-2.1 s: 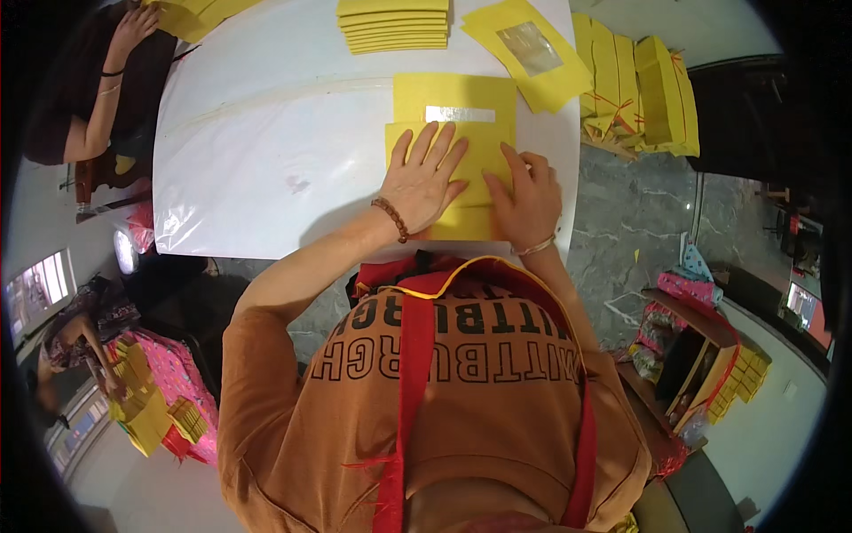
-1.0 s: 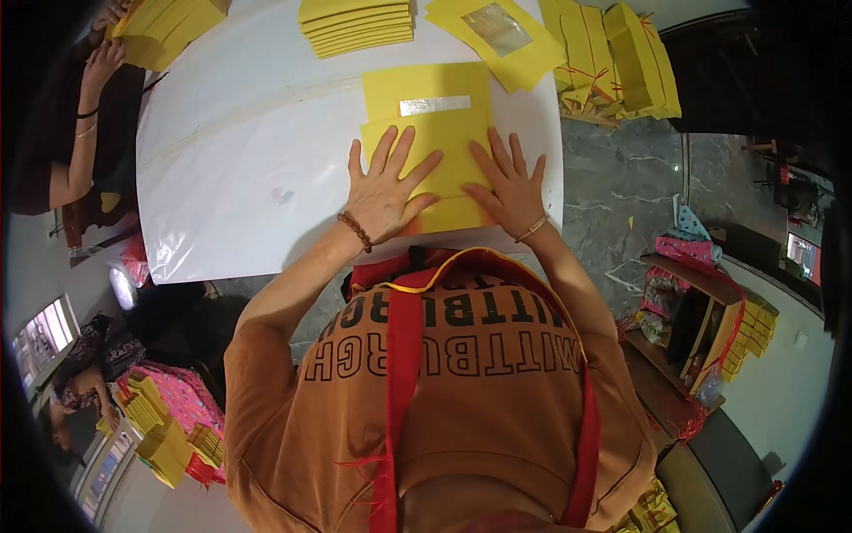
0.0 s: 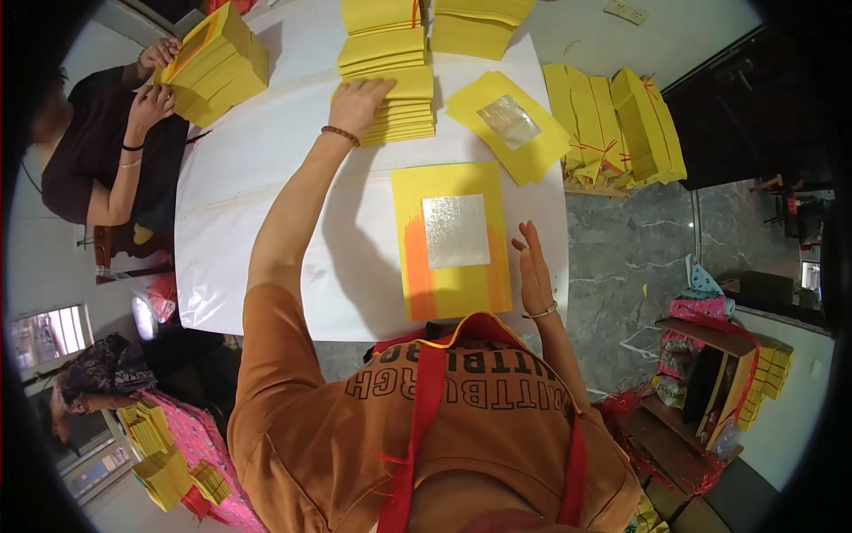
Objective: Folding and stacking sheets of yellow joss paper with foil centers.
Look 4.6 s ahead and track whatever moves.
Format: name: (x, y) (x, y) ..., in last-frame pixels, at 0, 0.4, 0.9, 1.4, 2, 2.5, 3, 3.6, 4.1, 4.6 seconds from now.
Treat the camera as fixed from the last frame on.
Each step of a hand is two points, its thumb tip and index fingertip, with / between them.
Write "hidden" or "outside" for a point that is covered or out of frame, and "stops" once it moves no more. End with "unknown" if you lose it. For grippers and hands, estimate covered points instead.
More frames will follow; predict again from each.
left hand: (380, 98)/(390, 81) (392, 104)/(399, 86) (398, 114)/(396, 89) (400, 120)/(400, 85) (394, 115)/(398, 87) (389, 113)/(398, 91) (393, 130)/(404, 100) (384, 124)/(396, 74) (356, 237)/(374, 219) (396, 235)/(415, 220)
right hand: (523, 253)/(529, 224) (515, 256)/(516, 233) (514, 258)/(508, 241) (511, 256)/(503, 243) (511, 256)/(502, 243) (508, 254)/(497, 245) (506, 252)/(497, 243) (506, 249)/(494, 240) (512, 212)/(486, 211) (510, 206)/(487, 202)

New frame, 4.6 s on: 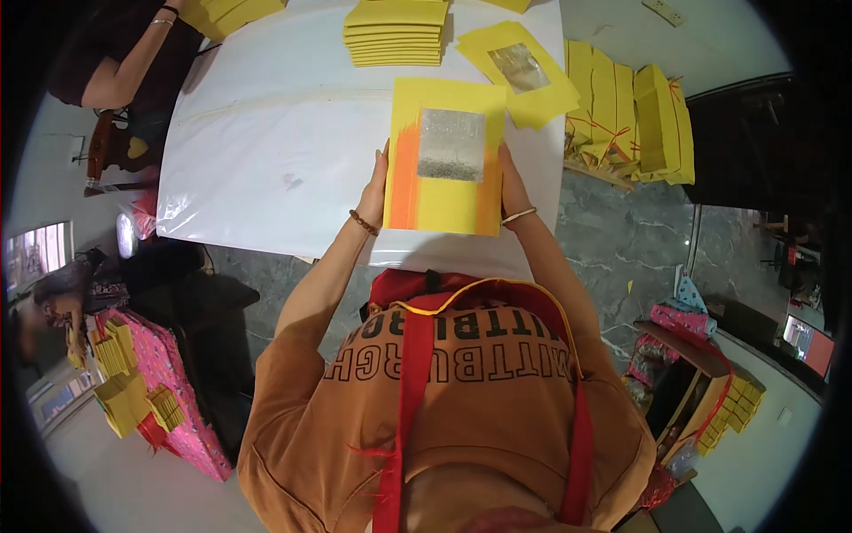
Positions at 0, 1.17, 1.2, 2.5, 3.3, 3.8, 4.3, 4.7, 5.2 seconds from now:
stack of unfolded yellow joss paper with foil centers: (446, 155) (463, 174) stops
left hand: (378, 151)/(402, 144) (397, 169)/(413, 154) (398, 169)/(412, 153) (411, 246)/(422, 226) (406, 206)/(408, 208) (406, 207)/(411, 212) (422, 248)/(453, 222) (415, 251)/(447, 216) (421, 210)/(431, 190)
right hand: (503, 143)/(480, 138) (526, 175)/(495, 168) (526, 175)/(495, 167) (496, 213)/(489, 206) (485, 227)/(491, 196) (488, 226)/(496, 186) (491, 215)/(491, 197) (491, 215)/(490, 196) (492, 215)/(498, 188)

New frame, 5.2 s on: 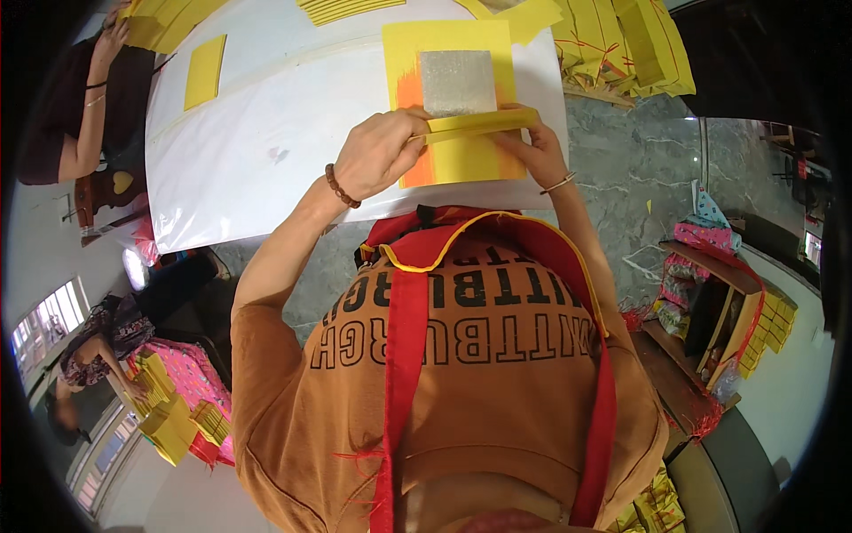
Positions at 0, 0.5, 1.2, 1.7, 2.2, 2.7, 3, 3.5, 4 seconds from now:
yellow joss paper sheaf: (457, 95) (457, 95) (457, 130) (451, 109) stops
left hand: (417, 145)/(424, 122) (398, 136)/(413, 98) (407, 169)/(409, 149) (401, 129)/(403, 132) (402, 117)/(390, 109) (469, 128)/(478, 88) (465, 139)/(471, 95) (436, 127)/(447, 84) (454, 157)/(452, 97)
right hand: (497, 140)/(497, 111) (499, 142)/(507, 96) (506, 168)/(499, 155) (497, 117)/(503, 90) (494, 119)/(500, 95) (494, 117)/(499, 92) (490, 129)/(498, 103) (416, 190)/(432, 129) (462, 167)/(483, 114)

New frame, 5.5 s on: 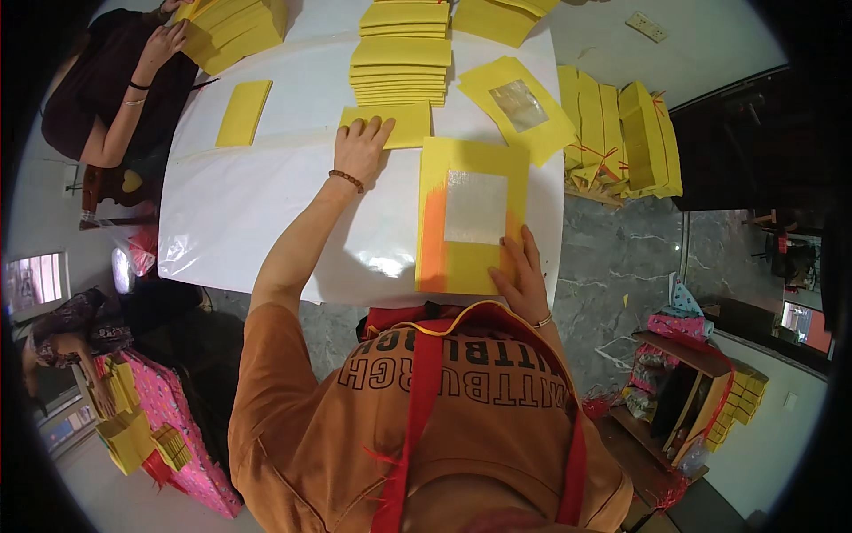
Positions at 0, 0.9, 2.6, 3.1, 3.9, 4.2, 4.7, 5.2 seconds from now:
stack of unfolded yellow joss paper with foil centers: (473, 216) (473, 216) (473, 216) (473, 216) (473, 216) (484, 225) (487, 236) (487, 236)
left hand: (376, 144)/(389, 118) (395, 157)/(387, 128) (420, 156)/(422, 132) (429, 147)/(424, 123) (410, 218)/(414, 197) (415, 236)/(427, 217) (439, 300)/(451, 281) (440, 279)/(442, 272)
right hand: (494, 274)/(509, 238) (507, 239)/(532, 211) (524, 236)/(523, 222) (520, 231)/(521, 217) (550, 234)/(552, 211) (545, 228)/(532, 208) (526, 266)/(524, 251) (542, 255)/(524, 250)

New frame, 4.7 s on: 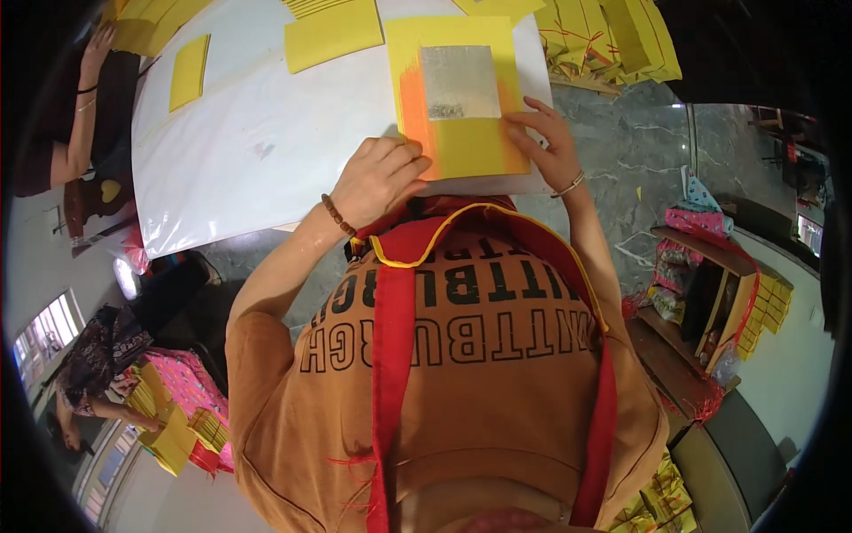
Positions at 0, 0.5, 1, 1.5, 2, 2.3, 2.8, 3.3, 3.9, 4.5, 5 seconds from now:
yellow joss paper sheaf: (458, 96) (460, 90) (460, 91) (461, 90) (461, 92) (462, 91) (464, 116) (460, 97) (452, 94) stops
left hand: (419, 182)/(427, 156) (414, 156)/(415, 149) (410, 140)/(410, 148) (409, 142)/(409, 149) (411, 142)/(408, 153) (411, 153)/(418, 142) (390, 146)/(421, 123) (400, 123)/(395, 134) (399, 110)/(395, 126) (475, 157)/(483, 107) (465, 162)/(477, 117)
right hand: (516, 133)/(510, 118) (532, 118)/(511, 117) (539, 118)/(511, 114) (548, 118)/(513, 111) (540, 126)/(514, 115) (510, 139)/(511, 126) (518, 142)/(517, 120) (506, 132)/(506, 128) (500, 114)/(511, 102) (499, 112)/(505, 108) (436, 185)/(436, 134)

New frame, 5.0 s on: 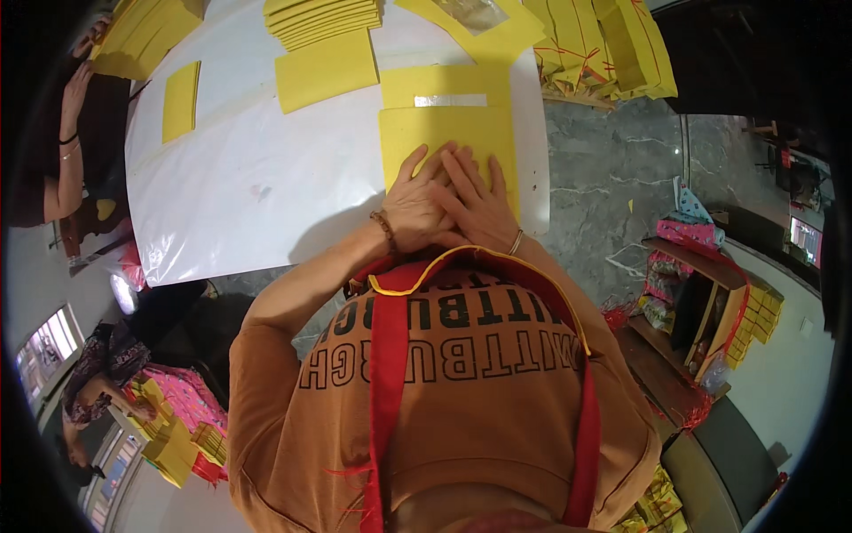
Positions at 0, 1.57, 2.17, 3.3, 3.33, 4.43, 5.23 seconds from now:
yellow joss paper sheaf: (446, 152) (310, 65) (328, 67) (328, 76) stops
left hand: (459, 212)/(471, 167) (309, 85)/(318, 57) (335, 93)/(343, 64) (417, 226)/(426, 204) (415, 226)/(424, 205) (402, 189)/(406, 193) (408, 203)/(420, 160)
right hand: (430, 237)/(431, 188) (506, 197)/(505, 160) (501, 202)/(497, 171) (517, 175)/(494, 165) (518, 175)/(494, 165) (527, 169)/(498, 157) (501, 190)/(499, 168)

